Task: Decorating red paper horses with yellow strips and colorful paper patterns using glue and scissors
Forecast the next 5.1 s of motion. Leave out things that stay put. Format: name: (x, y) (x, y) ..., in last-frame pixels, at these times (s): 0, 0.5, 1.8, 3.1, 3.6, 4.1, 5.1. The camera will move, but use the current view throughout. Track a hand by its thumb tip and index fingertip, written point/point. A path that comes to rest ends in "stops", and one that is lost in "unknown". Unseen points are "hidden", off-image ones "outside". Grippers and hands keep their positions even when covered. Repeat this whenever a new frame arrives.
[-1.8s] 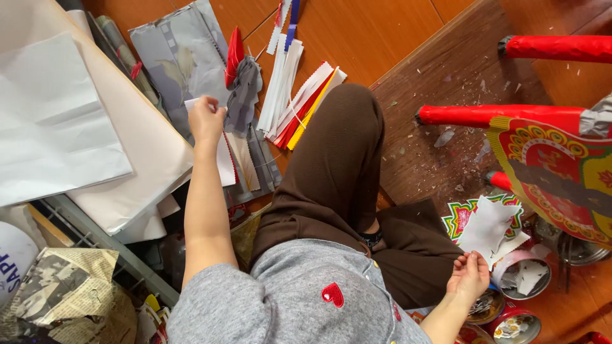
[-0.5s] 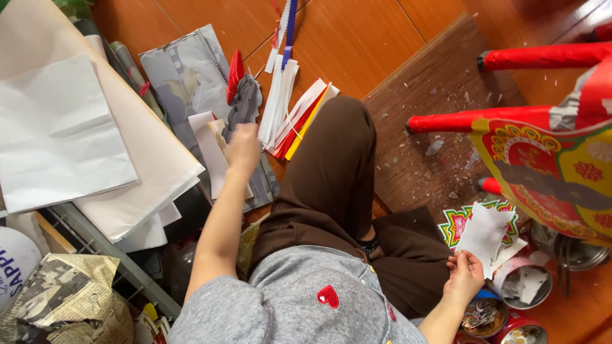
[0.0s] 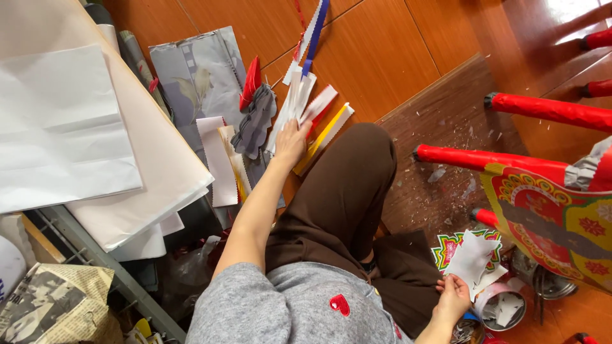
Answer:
yellow fringed paper strip: (325, 138) (333, 126) (434, 225) (475, 281) (460, 281) (454, 261) (429, 220)
left hand: (296, 137)/(309, 122) (331, 141)/(321, 127) (423, 218)/(426, 200) unknown
right hand: (449, 274)/(453, 274) (449, 275)/(451, 274) (437, 216)/(437, 221) (492, 280)/(487, 269) (489, 274)/(480, 258) (461, 251)/(450, 265) (502, 268)/(508, 258)

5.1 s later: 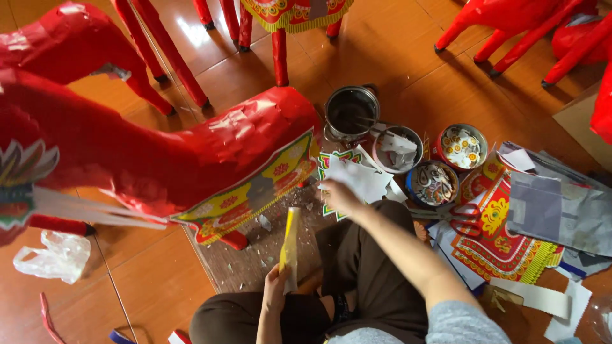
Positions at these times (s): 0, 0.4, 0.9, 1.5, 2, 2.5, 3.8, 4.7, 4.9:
yellow fringed paper strip: (289, 248) (272, 246) (273, 239) (273, 240) (278, 234) (279, 236) (271, 239) (276, 241) (276, 241)
thin glue stick: (373, 127) (359, 117) (339, 139) (348, 171) (287, 250) (278, 235) (294, 279) (260, 246) (249, 241)
left hand: (290, 268)/(291, 268) (281, 256)/(285, 254) (285, 261)/(286, 256) (285, 257)/(282, 255) (293, 254)/(289, 251) (291, 258)/(289, 254) (286, 257)/(283, 252) (283, 254)/(288, 255) (284, 253)/(289, 256)
right hand: (323, 193)/(317, 184) (366, 134)/(359, 127) (347, 159)/(346, 150) (356, 166)/(354, 163) (311, 260)/(303, 251) (296, 241)/(288, 234) (329, 293)/(320, 283) (284, 252)/(280, 245) (271, 247)/(269, 239)

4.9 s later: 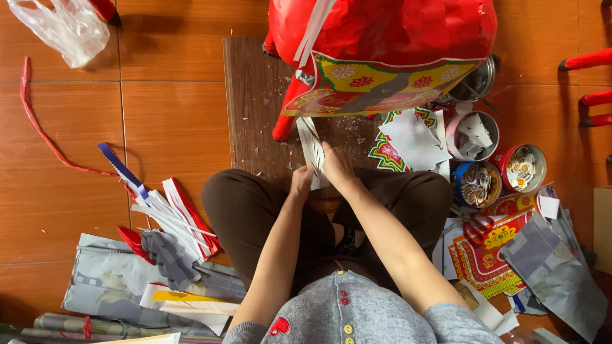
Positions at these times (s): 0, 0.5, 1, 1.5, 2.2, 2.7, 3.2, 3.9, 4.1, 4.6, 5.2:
yellow fringed paper strip: (311, 151) (310, 151) (310, 148) (309, 148) (314, 170) (325, 179) (342, 214) (395, 195) (425, 171) hidden hidden
thin glue stick: (314, 136) (320, 171) (329, 185) (334, 200) (454, 107) (511, 107) stops
left hand: (312, 167)/(315, 172) (310, 166)/(311, 169) (297, 151)/(313, 157) (311, 174)/(312, 168) (316, 189)/(322, 187) (317, 188)/(324, 182) (319, 211)/(321, 181) (310, 200)/(299, 173) (300, 188)/(295, 180) unknown
right hand: (326, 154)/(324, 145) (341, 188)/(331, 180) (350, 205)/(340, 194) (360, 223)/(349, 211) (432, 128)/(438, 132) (344, 203)/(341, 202) (382, 235)/(380, 234) (504, 202)/(503, 201) (565, 178)/(608, 132) unknown

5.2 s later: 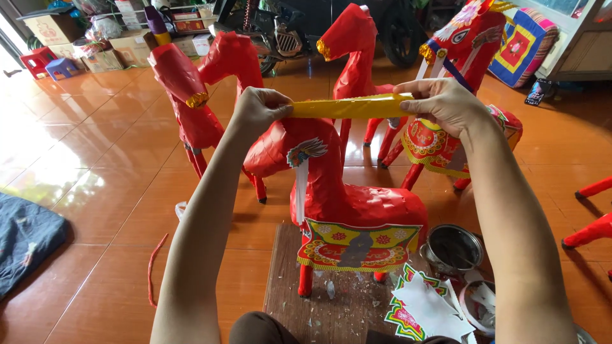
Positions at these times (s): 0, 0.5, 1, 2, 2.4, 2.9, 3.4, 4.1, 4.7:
yellow fringed paper strip: (346, 107) (350, 107) (350, 116) (327, 123) stops
right hand: (400, 107)/(396, 91) (401, 109)/(400, 97) (394, 131)/(396, 122) (343, 168)/(344, 162) (339, 172)/(340, 164) (340, 172)/(339, 164) (341, 176)/(339, 169) (343, 167)/(352, 152) (343, 171)/(340, 164)

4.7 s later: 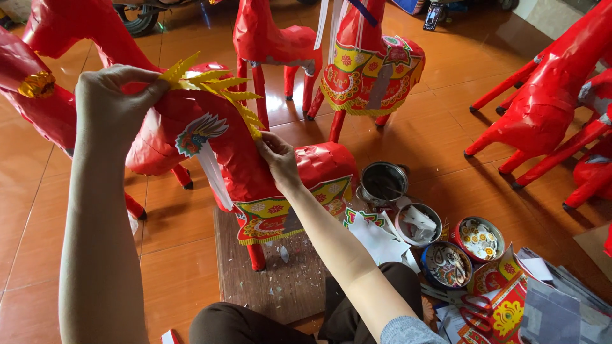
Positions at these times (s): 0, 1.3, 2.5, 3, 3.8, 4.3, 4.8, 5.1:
yellow fringed paper strip: (218, 88) (221, 92) hidden hidden (214, 77) (262, 115) hidden hidden
red paper horse with saddle decoration: (263, 182) (263, 182) (295, 155) (297, 169) (265, 176) (271, 176) (278, 181) (276, 179)
left hand: (167, 83)/(165, 76) (113, 105)/(106, 88) (279, 269)/(274, 261) (220, 258)/(229, 255) (257, 264)/(238, 250) (265, 261)/(255, 254) (265, 263)/(254, 259) (265, 265)/(250, 256)
right hand: (259, 142)/(255, 133) (380, 260)/(374, 254) (227, 199)/(253, 180) (243, 203)/(251, 206) (318, 228)/(302, 192) (310, 208)/(317, 185) (313, 204)/(321, 190) (313, 220)/(323, 201)

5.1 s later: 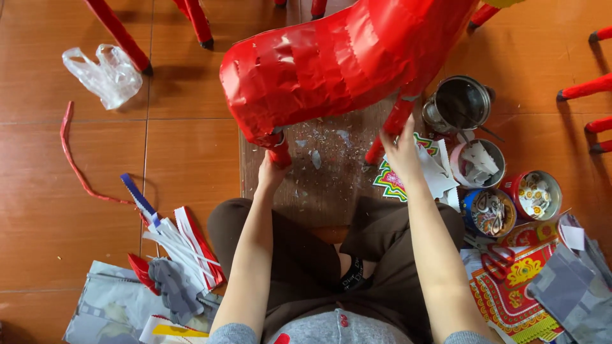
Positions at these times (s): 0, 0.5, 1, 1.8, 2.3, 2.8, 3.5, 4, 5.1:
red paper horse with saddle decoration: (339, 62) (308, 54) stops
orange paper flower cutout: hidden hidden hidden hidden (466, 254) (458, 250) (480, 249) stops
short white paper strip: hidden hidden hidden hidden (471, 307) (471, 307) (471, 307) (471, 307) (416, 254)
left hand: (291, 166)/(275, 152) (174, 233)/(168, 233) (134, 332)/(131, 333) (301, 218)/(297, 212) (306, 217)/(302, 210) (306, 223)/(302, 217) (311, 223)/(306, 218) (306, 222)/(301, 217) (386, 246)/(384, 242)
right hand: (380, 131)/(401, 110) (435, 203)/(432, 193) (422, 204)/(419, 195) (520, 291)/(521, 296) (461, 276)/(459, 271) (454, 254)/(458, 248) (475, 253)/(481, 251) (445, 247)/(438, 247) (435, 259)/(434, 254)

